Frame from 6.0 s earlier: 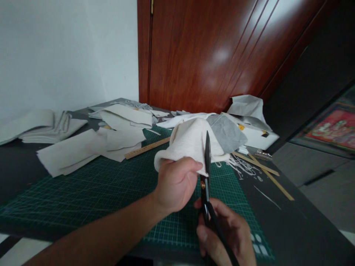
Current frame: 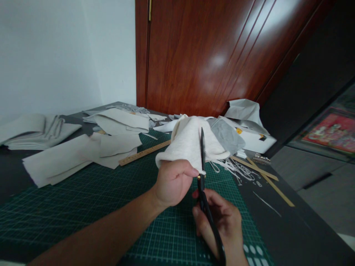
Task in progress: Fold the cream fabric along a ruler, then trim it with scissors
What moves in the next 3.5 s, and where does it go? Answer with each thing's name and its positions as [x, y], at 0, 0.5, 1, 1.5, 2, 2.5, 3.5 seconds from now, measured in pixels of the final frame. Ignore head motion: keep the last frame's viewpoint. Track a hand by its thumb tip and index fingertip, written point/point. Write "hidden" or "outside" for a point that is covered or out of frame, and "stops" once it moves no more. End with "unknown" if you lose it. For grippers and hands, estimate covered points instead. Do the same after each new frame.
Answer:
cream fabric: [189, 140] [189, 141] [184, 140] [180, 140] [174, 132] [170, 134] [170, 128]
black tailor scissors: [201, 180] [201, 179] [201, 179] [197, 179] [191, 181] [190, 183] [186, 190]
right hand: [192, 206]/[190, 201] [190, 205]/[190, 200] [189, 204]/[189, 200] [187, 206]/[187, 203] [184, 213]/[182, 207] [182, 215]/[181, 210] [171, 239]/[172, 210]

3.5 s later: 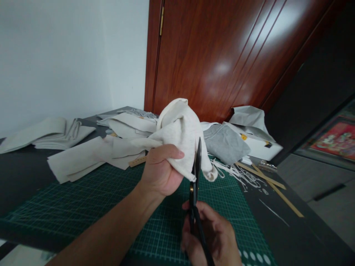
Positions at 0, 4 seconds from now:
cream fabric: [182, 133] [188, 141]
black tailor scissors: [194, 191] [200, 197]
left hand: [187, 153]/[187, 116] [191, 170]/[203, 130]
right hand: [179, 236]/[180, 209] [184, 212]/[184, 209]

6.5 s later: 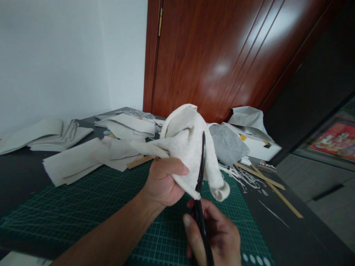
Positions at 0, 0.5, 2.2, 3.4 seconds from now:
cream fabric: [187, 144] [182, 142] [180, 138] [174, 142]
black tailor scissors: [198, 201] [195, 186] [191, 198] [220, 199]
left hand: [192, 170]/[199, 132] [187, 155]/[185, 121] [172, 123]/[184, 121] [176, 134]/[169, 122]
right hand: [183, 212]/[183, 210] [182, 213]/[182, 211] [180, 236]/[183, 230] [211, 221]/[213, 211]

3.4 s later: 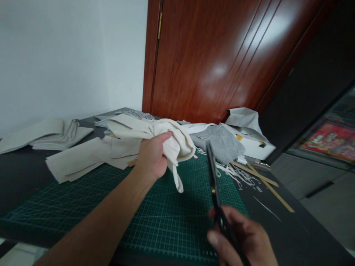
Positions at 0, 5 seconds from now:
black tailor scissors: [215, 192] [202, 191]
right hand: [207, 211]/[209, 204] [192, 220]/[191, 201]

